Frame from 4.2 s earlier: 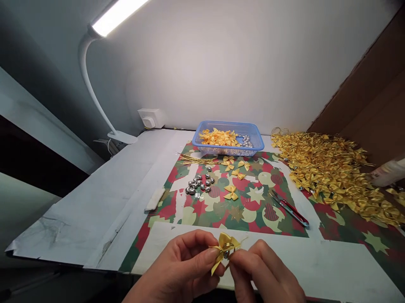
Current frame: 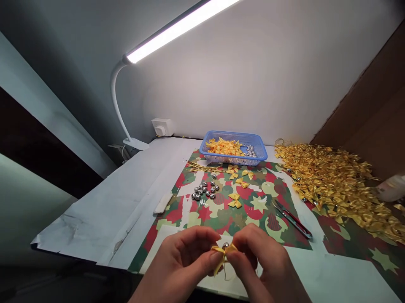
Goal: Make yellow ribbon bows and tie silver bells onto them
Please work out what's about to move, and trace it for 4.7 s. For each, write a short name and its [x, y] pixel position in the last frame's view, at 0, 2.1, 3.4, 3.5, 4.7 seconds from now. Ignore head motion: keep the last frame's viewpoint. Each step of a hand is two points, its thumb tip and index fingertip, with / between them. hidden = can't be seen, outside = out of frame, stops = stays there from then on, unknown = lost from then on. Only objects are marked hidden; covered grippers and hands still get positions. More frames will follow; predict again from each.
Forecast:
yellow ribbon bow with silver bell and gold loop: [224, 253] [216, 237] [217, 228] stops
left hand: [226, 251]/[224, 247] [217, 231]/[212, 239] [221, 239]/[225, 247] [219, 238]/[224, 243] [214, 232]/[218, 239]
right hand: [231, 248]/[235, 261] [228, 243]/[221, 256] [225, 232]/[214, 232] [224, 231]/[214, 235] [225, 233]/[216, 242]

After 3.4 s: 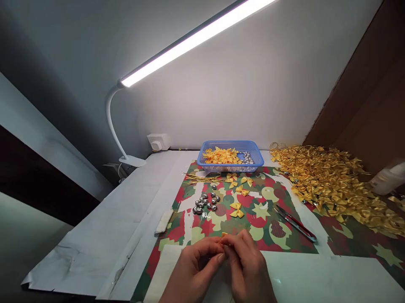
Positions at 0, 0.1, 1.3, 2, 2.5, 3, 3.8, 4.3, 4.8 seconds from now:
yellow ribbon bow with silver bell and gold loop: [223, 242] [221, 243] [221, 242] [216, 242] [215, 244] [221, 267] [224, 255] [207, 246] [225, 241]
thin yellow sewing thread: hidden hidden hidden [244, 249] [248, 248] [251, 250] [257, 251] [268, 246] hidden
left hand: [228, 254]/[233, 262] [226, 252]/[232, 257] [221, 247]/[225, 254] [209, 230]/[204, 239] [197, 233]/[198, 223] [218, 249]/[217, 251] [221, 254]/[218, 269] [205, 245]/[205, 262] [227, 238]/[225, 234]
right hand: [232, 246]/[220, 246] [230, 244]/[221, 250] [232, 246]/[224, 257] [268, 250]/[266, 255] [274, 252]/[273, 261] [282, 243]/[278, 245] [288, 253]/[284, 256] [329, 252]/[324, 251] [351, 262]/[346, 263]

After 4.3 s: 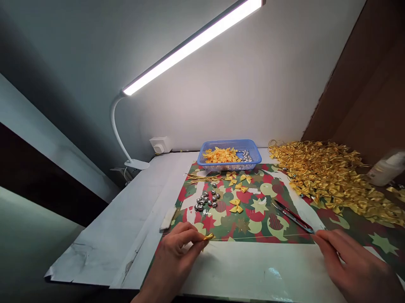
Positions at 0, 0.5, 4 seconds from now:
yellow ribbon bow with silver bell and gold loop: [207, 238] [223, 233] [238, 246]
thin yellow sewing thread: [263, 237] hidden [271, 253]
left hand: [205, 238]/[205, 252] [224, 230]/[223, 227] [240, 248]/[238, 244]
right hand: [320, 240]/[318, 240] [345, 250]/[341, 252] [307, 225]/[305, 208]

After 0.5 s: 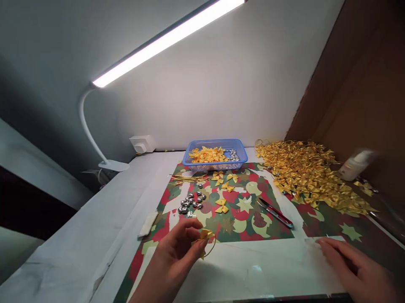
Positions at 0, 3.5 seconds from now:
yellow ribbon bow with silver bell and gold loop: [206, 238] [222, 252]
red-handled thread snips: [275, 213] [283, 216]
left hand: [208, 236]/[206, 232] [223, 254]/[221, 250]
right hand: [323, 245]/[319, 247] [289, 223]/[288, 207]

